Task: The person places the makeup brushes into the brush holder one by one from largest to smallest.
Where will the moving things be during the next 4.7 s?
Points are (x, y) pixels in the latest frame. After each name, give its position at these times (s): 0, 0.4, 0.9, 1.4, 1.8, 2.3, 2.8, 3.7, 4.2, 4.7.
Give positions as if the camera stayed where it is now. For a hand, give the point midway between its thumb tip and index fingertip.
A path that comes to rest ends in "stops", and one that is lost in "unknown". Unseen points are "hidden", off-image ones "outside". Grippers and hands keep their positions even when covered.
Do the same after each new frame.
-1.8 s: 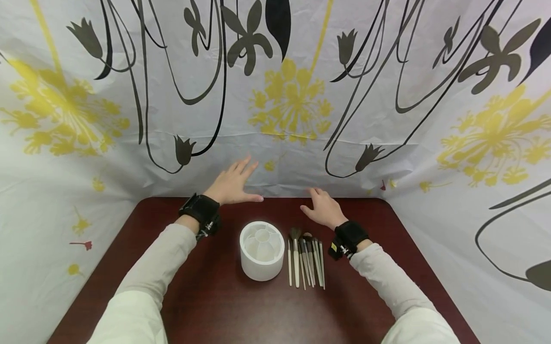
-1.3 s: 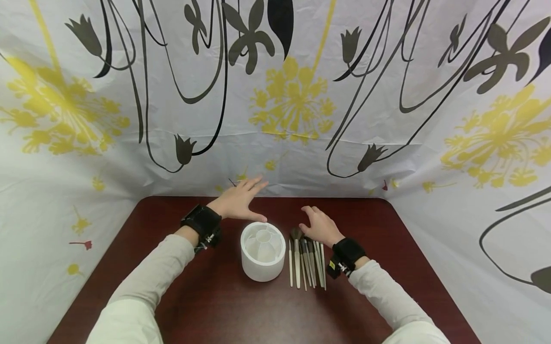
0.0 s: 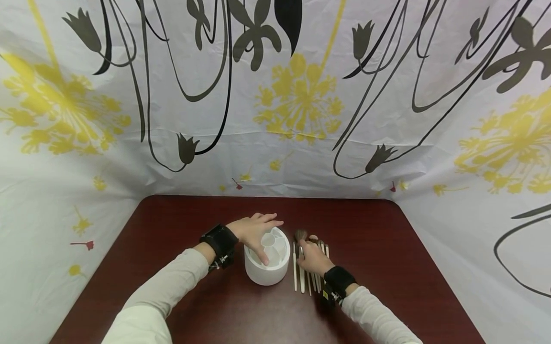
large fluffy dark-bristled brush: (301, 255) (301, 254) (301, 252) (304, 246) (309, 236) (311, 227) (309, 218) (289, 218) (283, 223) (283, 226)
right hand: (301, 254) (300, 255) (301, 255) (306, 251) (314, 241) (316, 231) (313, 222) (292, 217) (286, 225) (285, 232)

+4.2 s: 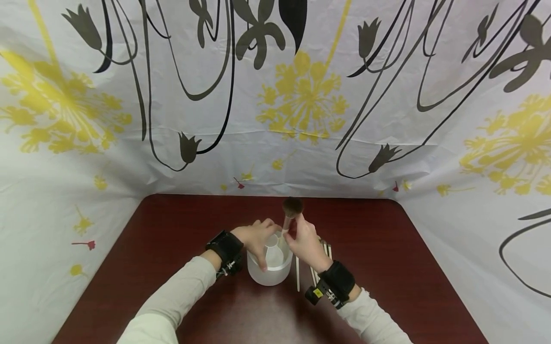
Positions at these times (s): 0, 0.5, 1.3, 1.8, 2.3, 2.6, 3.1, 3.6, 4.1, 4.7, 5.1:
large fluffy dark-bristled brush: (287, 224) (286, 227) (284, 234) (282, 237) (282, 239) (280, 240) (279, 242) (291, 252) (291, 252) (294, 243) (293, 240)
right hand: (289, 226) (289, 233) (287, 237) (286, 240) (287, 240) (288, 242) (289, 244) (302, 245) (322, 241) (323, 249) (322, 254)

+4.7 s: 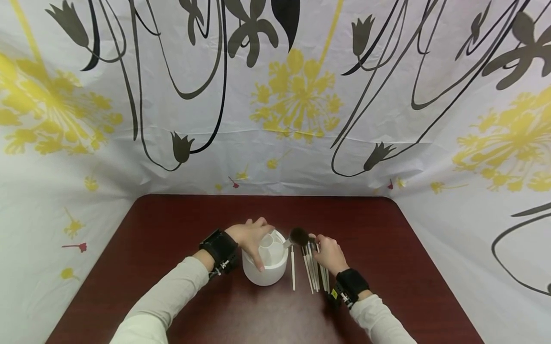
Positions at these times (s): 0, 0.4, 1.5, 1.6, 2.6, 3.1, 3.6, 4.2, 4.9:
large fluffy dark-bristled brush: (288, 243) (288, 240) (285, 229) stops
medium tan-bristled brush: (315, 253) (315, 253) (314, 247) (313, 248) (313, 247) (315, 245) (315, 241) (315, 238) (320, 237)

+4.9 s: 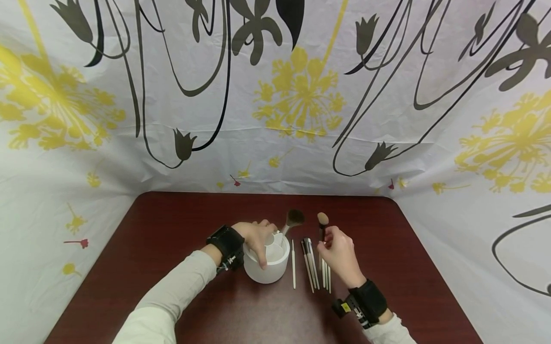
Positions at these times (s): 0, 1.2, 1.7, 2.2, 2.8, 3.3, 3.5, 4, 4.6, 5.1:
medium tan-bristled brush: (323, 235) (317, 235) (312, 234) (306, 231) (301, 228) (296, 230) (295, 231) (290, 234) (287, 235) (284, 236)
right hand: (326, 239) (322, 239) (317, 237) (312, 233) (308, 229) (301, 230) (299, 231) (293, 235) (291, 238) (289, 238)

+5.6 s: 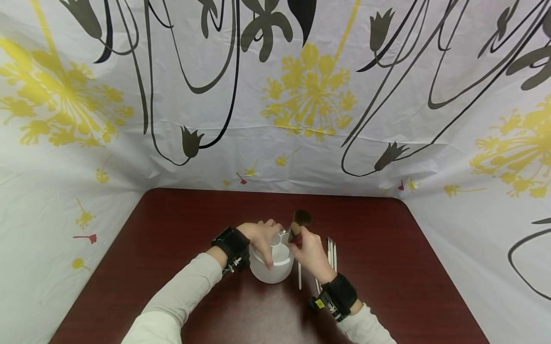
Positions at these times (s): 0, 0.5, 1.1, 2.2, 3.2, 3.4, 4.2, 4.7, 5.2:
large fluffy dark-bristled brush: (295, 224) (295, 224) (295, 224) (292, 226) (284, 219) (284, 218) (280, 215) stops
medium tan-bristled brush: (290, 238) (289, 238) (284, 239) (284, 237) (282, 233) stops
left hand: (281, 251) (281, 251) (281, 249) (282, 247) (277, 247) (277, 247) (276, 243) stops
right hand: (294, 241) (294, 242) (294, 242) (303, 242) (309, 241) (314, 240) (325, 246) (318, 254) (318, 255)

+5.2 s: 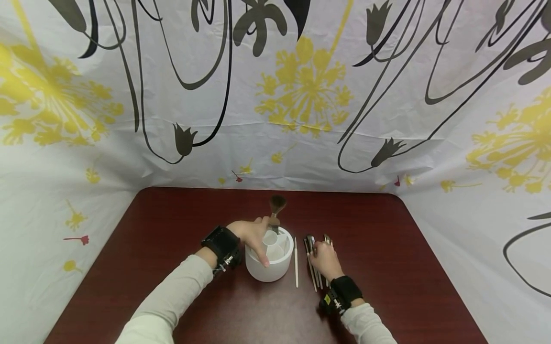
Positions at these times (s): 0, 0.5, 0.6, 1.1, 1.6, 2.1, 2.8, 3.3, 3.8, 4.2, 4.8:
slim small-tipped brush: (316, 258) (316, 257) (316, 257) (316, 255) (317, 254) (316, 252) (318, 241) (316, 239) (313, 234) (312, 232) (310, 229)
right hand: (315, 253) (318, 256) (317, 255) (318, 255) (318, 254) (320, 251) (323, 238) (321, 236) (317, 231) (316, 229) (315, 226)

